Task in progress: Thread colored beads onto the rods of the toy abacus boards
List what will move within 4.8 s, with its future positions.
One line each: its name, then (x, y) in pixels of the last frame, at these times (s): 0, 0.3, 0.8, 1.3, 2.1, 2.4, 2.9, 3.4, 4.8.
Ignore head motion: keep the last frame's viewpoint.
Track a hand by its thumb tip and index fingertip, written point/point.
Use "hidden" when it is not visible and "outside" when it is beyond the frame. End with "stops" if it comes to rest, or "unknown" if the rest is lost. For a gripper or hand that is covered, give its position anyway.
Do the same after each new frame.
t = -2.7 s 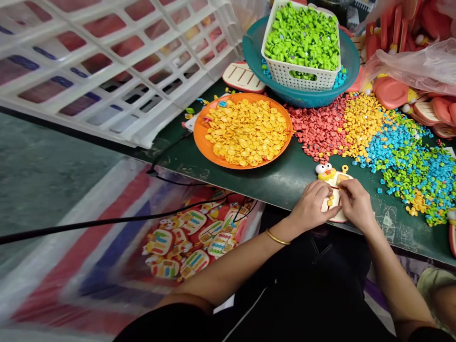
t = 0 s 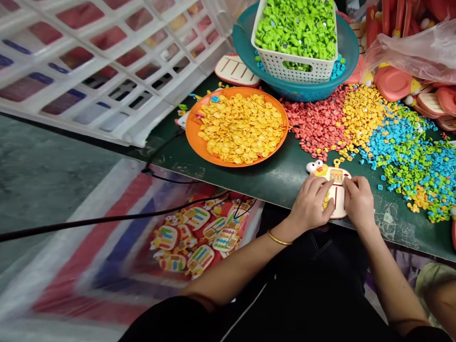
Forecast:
duck-shaped toy abacus board: (333, 191) (335, 190) (334, 188) (335, 188) (340, 188) (340, 188) (339, 188) (343, 189) (346, 188)
left hand: (333, 199)/(336, 182) (334, 198)/(338, 183) (339, 203)/(341, 190) (341, 205)/(339, 195) (347, 208)/(340, 196) (348, 210)/(348, 187) (350, 208)/(344, 192) (353, 209)/(356, 189) (362, 215)/(362, 184)
right hand: (345, 185)/(337, 181) (355, 185)/(349, 181) (349, 171)/(344, 169) (354, 177)/(344, 174) (360, 175)/(357, 170) (364, 170)/(362, 169) (353, 187)/(343, 183) (366, 165)/(364, 167) (376, 154)/(372, 155)

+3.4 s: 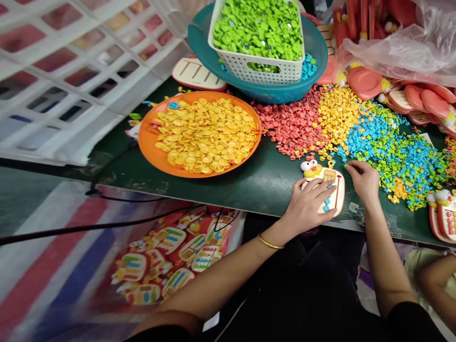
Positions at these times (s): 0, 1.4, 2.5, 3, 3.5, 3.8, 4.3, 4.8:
left hand: (336, 208)/(338, 189) (347, 214)/(343, 183) (348, 213)/(341, 174) (345, 214)/(343, 186) (340, 219)/(342, 189) (344, 218)/(344, 189) (347, 218)/(347, 189) (347, 217)/(344, 191)
right hand: (347, 164)/(344, 165) (355, 152)/(352, 153) (347, 172)/(345, 172) (373, 182)/(369, 181) (381, 182)/(377, 180) (391, 190)/(389, 191) (384, 194)/(382, 196) (379, 198)/(377, 196)

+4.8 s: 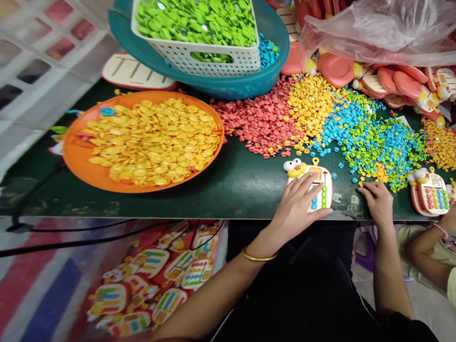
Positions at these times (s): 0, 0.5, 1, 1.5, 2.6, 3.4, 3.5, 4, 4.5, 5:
duck-shaped toy abacus board: (310, 188) (310, 188) (312, 192) (316, 195) hidden hidden hidden hidden hidden hidden
duck-shaped toy abacus board: (337, 68) (337, 68) (337, 68) (337, 68) hidden (298, 198) (302, 198) (301, 197) (304, 194) (307, 193)
left hand: (330, 210)/(325, 185) (303, 179)/(286, 156) (306, 185)/(288, 160) (308, 195)/(288, 171) (271, 206)/(280, 179) (286, 212)/(280, 186) (289, 213)/(282, 184) (290, 211)/(278, 181) (286, 210)/(286, 192) (289, 206)/(286, 195)
right hand: (361, 187)/(360, 185) (360, 187)/(362, 186) (334, 184)/(335, 183) (336, 193)/(336, 181) unknown

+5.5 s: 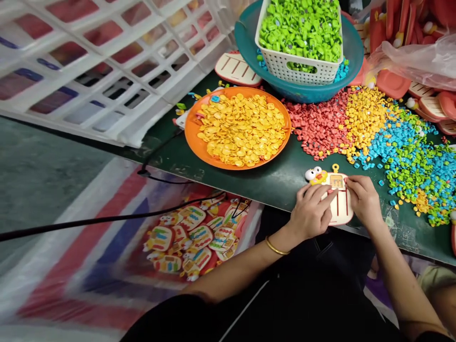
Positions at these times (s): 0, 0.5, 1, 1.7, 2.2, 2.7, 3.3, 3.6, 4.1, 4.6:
left hand: (329, 207)/(339, 191) (330, 200)/(326, 186) (323, 201)/(324, 195) (335, 212)/(330, 191) (335, 210)/(325, 185) (334, 210)/(326, 184) (335, 210)/(326, 194) (334, 210)/(331, 189) (332, 207)/(327, 192) (334, 206)/(338, 185)
right hand: (349, 186)/(342, 184) (341, 189)/(337, 191) (344, 191)/(339, 187) (323, 154)/(321, 157) (350, 184)/(344, 173) (347, 179)/(342, 175) (339, 196)/(329, 192) (362, 169)/(358, 167) (353, 160)/(352, 161) (351, 186)/(343, 183)

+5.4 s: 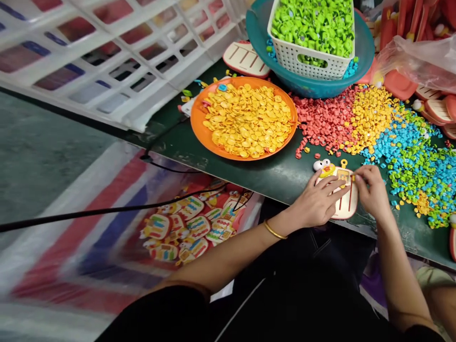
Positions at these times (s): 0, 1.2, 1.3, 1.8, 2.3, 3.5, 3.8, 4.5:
left hand: (335, 204)/(352, 189) (332, 200)/(344, 193) (332, 199)/(347, 190) (332, 199)/(345, 187) (341, 206)/(337, 188) (340, 198)/(342, 186) (338, 199)/(342, 189) (339, 197)/(337, 186)
right hand: (358, 173)/(353, 173) (357, 172)/(356, 175) (357, 175)/(355, 175) (345, 191)/(340, 185) (348, 191)/(337, 186) (352, 186)/(344, 181) (362, 168)/(358, 163) (352, 181)/(343, 176)

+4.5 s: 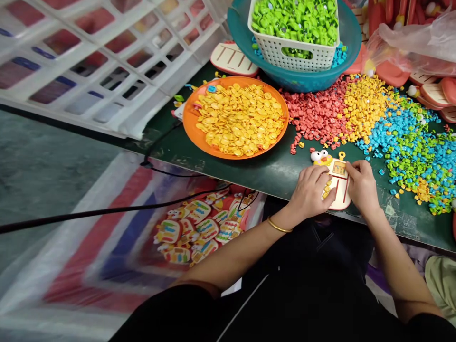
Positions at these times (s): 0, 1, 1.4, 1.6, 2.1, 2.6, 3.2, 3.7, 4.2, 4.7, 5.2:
duck-shaped toy abacus board: (334, 182) (336, 185) (340, 184) (340, 183) (339, 183) (341, 183) (348, 183) stops
left hand: (336, 190)/(334, 179) (341, 200)/(341, 183) (347, 198)/(347, 178) (346, 197)/(353, 182) (348, 199)/(343, 183) (349, 201)/(347, 183) (355, 200)/(359, 180) (361, 205)/(360, 179) (363, 202)/(369, 184) (363, 202)/(367, 180) (365, 202)/(361, 180)
right hand: (349, 174)/(340, 169) (349, 183)/(339, 179) (364, 150)/(366, 148) (362, 163)/(358, 163) (355, 164)/(350, 165) (358, 167)/(357, 169) (385, 152)/(384, 155) (364, 176)/(359, 174) (381, 168)/(377, 167) (390, 159)/(384, 158) (370, 171)/(368, 173)

